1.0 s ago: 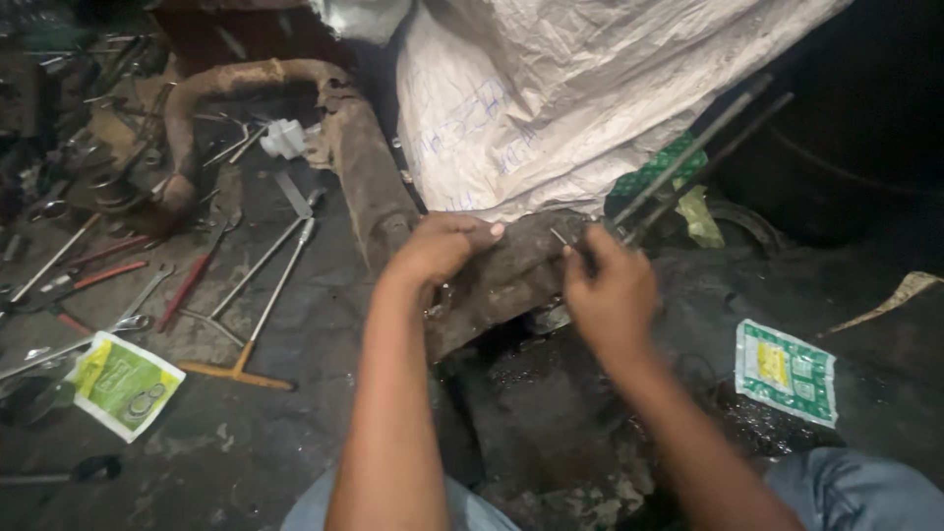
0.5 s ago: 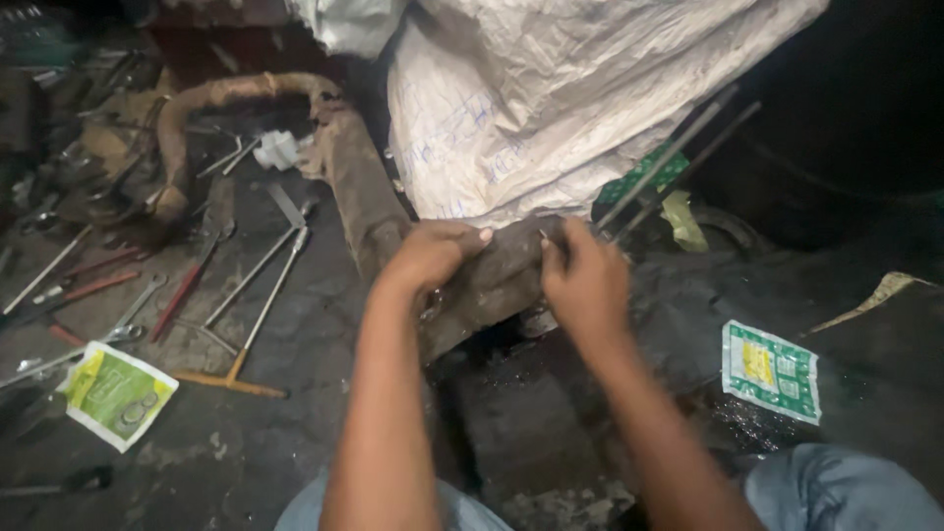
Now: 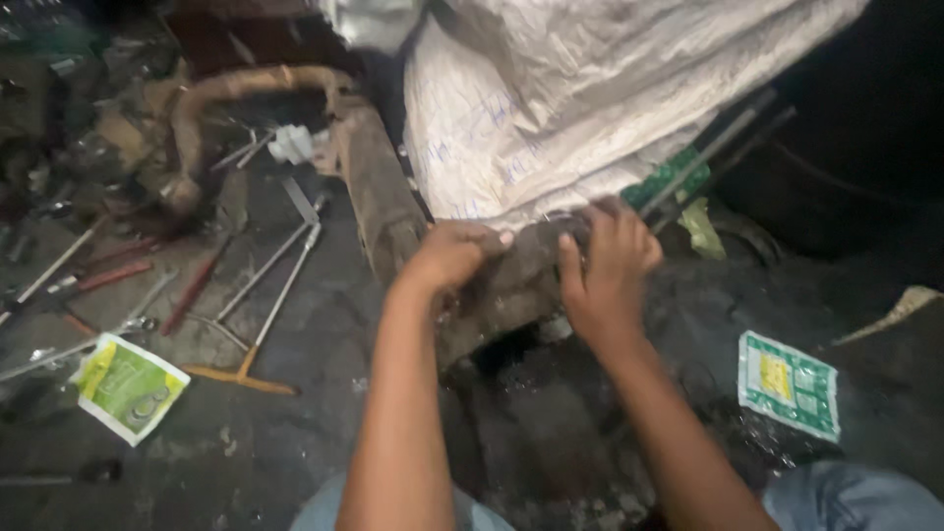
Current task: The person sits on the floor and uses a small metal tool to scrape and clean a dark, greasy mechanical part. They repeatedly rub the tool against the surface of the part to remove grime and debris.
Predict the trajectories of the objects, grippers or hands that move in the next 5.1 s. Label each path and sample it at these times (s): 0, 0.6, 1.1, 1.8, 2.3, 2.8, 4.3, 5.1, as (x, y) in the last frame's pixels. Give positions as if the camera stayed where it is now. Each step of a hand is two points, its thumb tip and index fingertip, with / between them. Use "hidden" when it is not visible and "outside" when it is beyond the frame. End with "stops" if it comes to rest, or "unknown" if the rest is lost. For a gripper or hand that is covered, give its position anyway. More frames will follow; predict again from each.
small green-handled screwdriver: (578, 217) (582, 257) (580, 262) (597, 278) (572, 320) (552, 319) (538, 324) (552, 331)
right hand: (566, 242)/(587, 216) (591, 268)/(610, 267) (576, 270)/(598, 273) (618, 307)/(615, 285) (572, 334)/(586, 333) (546, 329)/(561, 328) (537, 330)/(518, 353) (552, 335)/(542, 357)

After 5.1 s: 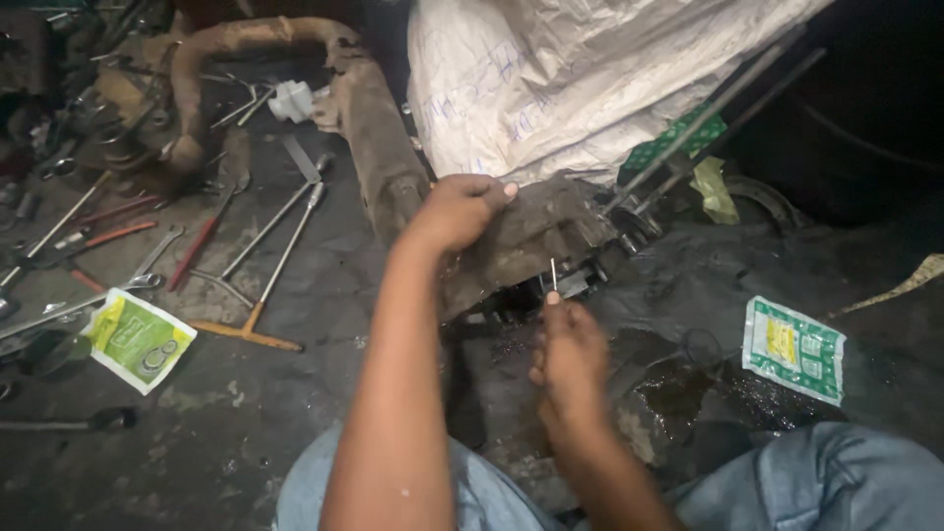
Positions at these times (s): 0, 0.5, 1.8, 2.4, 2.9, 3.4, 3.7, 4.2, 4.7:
small green-handled screwdriver: (555, 291) (629, 273) (557, 281) (555, 273) (555, 281) (549, 264) (556, 285) (553, 282) (569, 286)
right hand: (554, 294)/(543, 316) (636, 282)/(629, 297) (559, 284)/(546, 303) (547, 281)/(533, 298) (552, 286)/(542, 303) (552, 268)/(549, 281) (560, 296)/(558, 305) (553, 289)/(565, 289) (559, 291)/(578, 278)

